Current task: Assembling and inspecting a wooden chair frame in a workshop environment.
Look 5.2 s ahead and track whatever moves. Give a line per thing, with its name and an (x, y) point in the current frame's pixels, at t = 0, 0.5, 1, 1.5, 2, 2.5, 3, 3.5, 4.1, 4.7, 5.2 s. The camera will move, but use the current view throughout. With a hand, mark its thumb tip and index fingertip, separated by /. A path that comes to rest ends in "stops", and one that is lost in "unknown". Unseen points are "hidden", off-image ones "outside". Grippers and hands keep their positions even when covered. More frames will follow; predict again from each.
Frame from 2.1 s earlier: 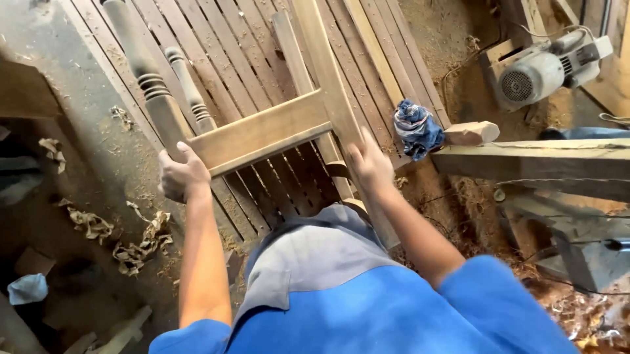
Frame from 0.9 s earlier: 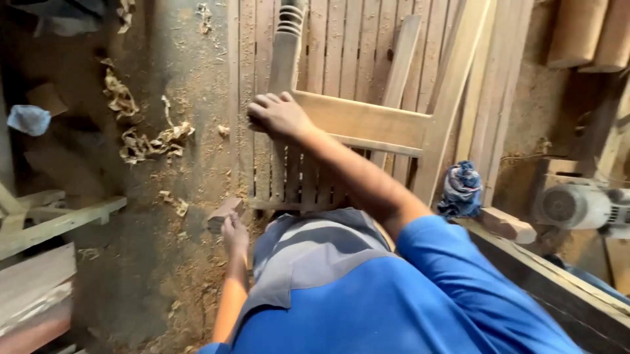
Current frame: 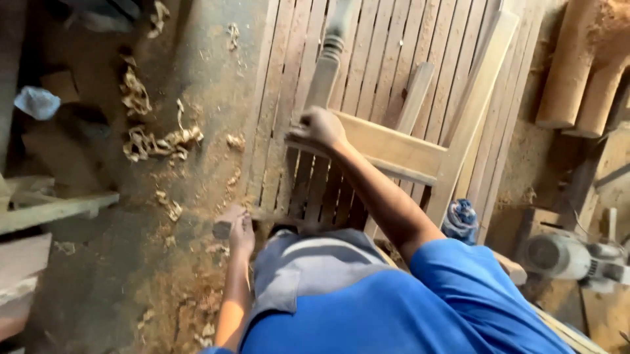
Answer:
wooden chair frame: (386, 147) (386, 147) (386, 147) (375, 138) (378, 142) (378, 142) (378, 142) (376, 141) (378, 138) (374, 141) (371, 137)
small piece of sandpaper: (298, 133) (283, 129) (379, 137) (392, 141) (370, 125) (276, 120) (308, 133) (338, 128) (326, 115) (326, 126) (444, 164)
left hand: (249, 209)/(249, 213) (265, 197)/(261, 197) (269, 92)/(252, 86) (269, 93)/(269, 98) (225, 171)/(245, 170) (221, 226)/(240, 225) (225, 205)/(236, 211) (288, 94)/(282, 87) (295, 86)/(288, 88) (285, 87)/(282, 102) (291, 85)/(282, 94)
right hand: (286, 133)/(298, 130) (283, 136)/(284, 125) (380, 143)/(372, 120) (383, 137)/(390, 108) (354, 124)/(364, 115) (274, 129)/(279, 124) (307, 146)/(313, 137) (338, 140)/(375, 92) (319, 132)/(349, 78) (327, 142)/(320, 132) (434, 181)/(438, 165)

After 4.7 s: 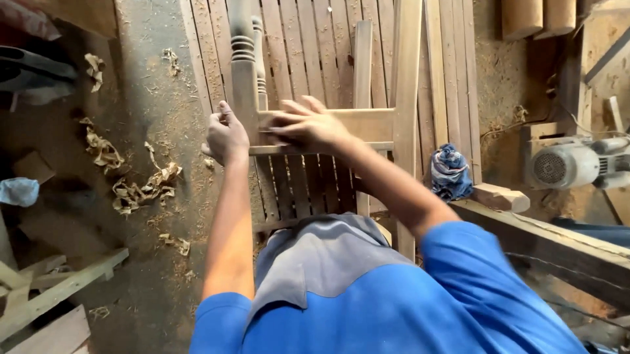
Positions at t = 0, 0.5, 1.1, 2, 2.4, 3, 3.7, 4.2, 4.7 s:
small piece of sandpaper: (276, 128) (408, 124) (416, 37) outside (403, 44) (411, 12) (413, 2) outside outside
left hand: (221, 104)/(228, 119) (227, 101)/(224, 112) (256, 76)/(227, 78) (257, 81)/(229, 74) (258, 83)/(228, 75) (261, 74)/(231, 73) (261, 81)/(231, 72) (260, 83)/(230, 75) (261, 72)/(232, 71)
right hand: (282, 144)/(271, 136) (404, 144)/(402, 127) (406, 40)/(424, 25) outside (397, 53)/(404, 47) (400, 9)/outside outside outside outside

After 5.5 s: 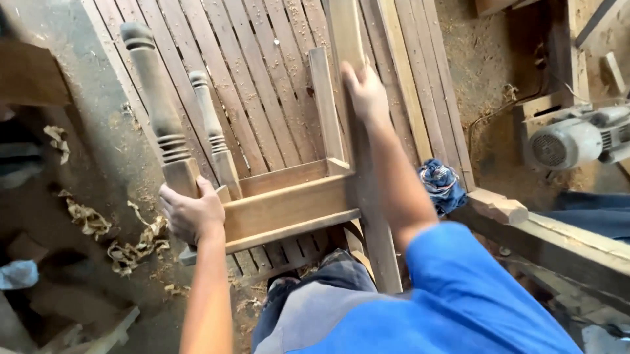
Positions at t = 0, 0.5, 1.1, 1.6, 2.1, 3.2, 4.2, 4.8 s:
small piece of sandpaper: hidden hidden (358, 125) (367, 136) outside (375, 207) hidden hidden
left hand: (201, 185)/(166, 188) (202, 187)/(167, 191) (204, 189)/(168, 191) (202, 187)/(167, 189) (200, 178)/(167, 185) (198, 184)/(158, 190) (247, 185)/(240, 190) (242, 187)/(241, 188)
right hand: (341, 71)/(356, 64) (358, 144)/(370, 138) (346, 127)/(367, 99) (359, 137)/(370, 106) outside (378, 205)/(387, 181) (387, 270)/(402, 250) (400, 307)/(405, 286)

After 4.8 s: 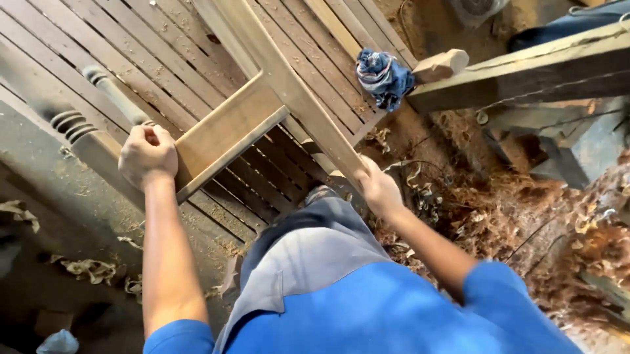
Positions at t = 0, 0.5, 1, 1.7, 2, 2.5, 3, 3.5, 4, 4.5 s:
wooden chair frame: (226, 131) (226, 128) (221, 126) (216, 130) (230, 123) (226, 117) (227, 125) (231, 126) (229, 123) (224, 122)
small piece of sandpaper: hidden (364, 174) (378, 187) (397, 205) (363, 167) (303, 99) (302, 120) (300, 140) (299, 142) (292, 110)
left hand: (155, 127)/(158, 132) (151, 125)/(155, 132) (155, 127)/(151, 131) (361, 234)/(354, 227) (205, 140)/(199, 132) (165, 123)/(163, 131) (161, 119)/(160, 128) (168, 125)/(164, 134) (167, 124)/(161, 131) (167, 125)/(160, 131)
right hand: (358, 171)/(359, 155) (358, 170)/(362, 150) (330, 132)/(330, 116) (396, 209)/(398, 190) (332, 151)/(343, 128) (320, 161)/(322, 138) (311, 143)/(303, 127) (299, 148)/(295, 137) (296, 147)/(298, 130) (290, 116)/(300, 112)

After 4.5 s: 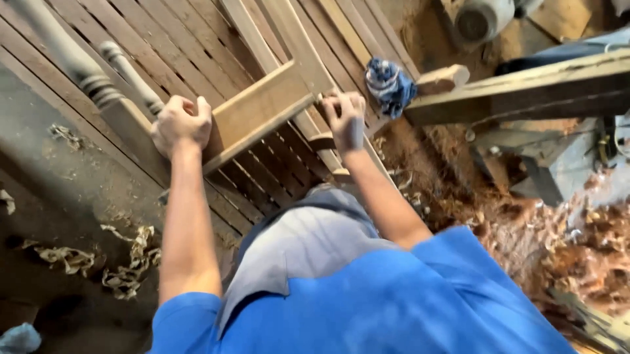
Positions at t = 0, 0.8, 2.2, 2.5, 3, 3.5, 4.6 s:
wooden chair frame: (259, 106) (261, 110) (271, 142) (274, 138) (275, 141) (278, 142) (282, 140)
small piece of sandpaper: (326, 101) hidden hidden hidden outside hidden (316, 62)
left hand: (206, 102)/(196, 109) (205, 102)/(197, 111) (217, 131)/(217, 146) (221, 135)/(224, 151) (219, 135)/(220, 148) (227, 138)/(226, 151) (226, 136)/(227, 149)
right hand: (325, 106)/(334, 103) (324, 100)/(336, 90) unknown

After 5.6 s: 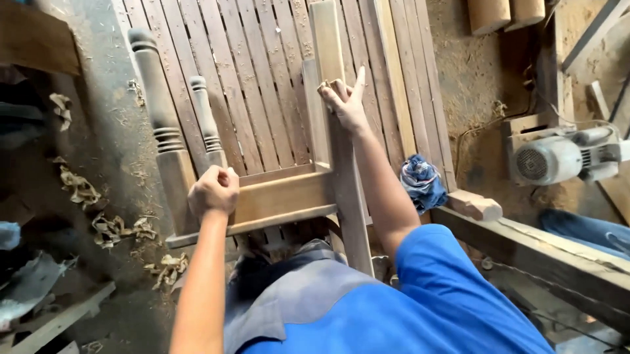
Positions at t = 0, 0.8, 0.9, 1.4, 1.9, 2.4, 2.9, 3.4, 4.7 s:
wooden chair frame: (276, 199) (272, 212) (256, 218) (215, 229) (239, 210) (241, 210) (242, 206) (237, 209) (229, 209)
small piece of sandpaper: (326, 89) (347, 188) (363, 206) hidden hidden hidden (212, 200) (129, 143) (182, 125)
left hand: (232, 171)/(226, 180) (223, 183)/(217, 179) (197, 195)/(184, 186) (134, 223)/(119, 207) (184, 170)/(148, 161) (177, 145)/(176, 128) (183, 134)/(159, 132) (100, 157)/(120, 143) (182, 176)/(145, 155)
right hand: (324, 92)/(366, 71) (345, 183)/(354, 177) (352, 196)/(361, 195) (144, 185)/(164, 152) (197, 224)/(186, 180) (217, 206)/(201, 191) (215, 199)/(201, 187) (138, 142)/(137, 124) (163, 138)/(172, 125)

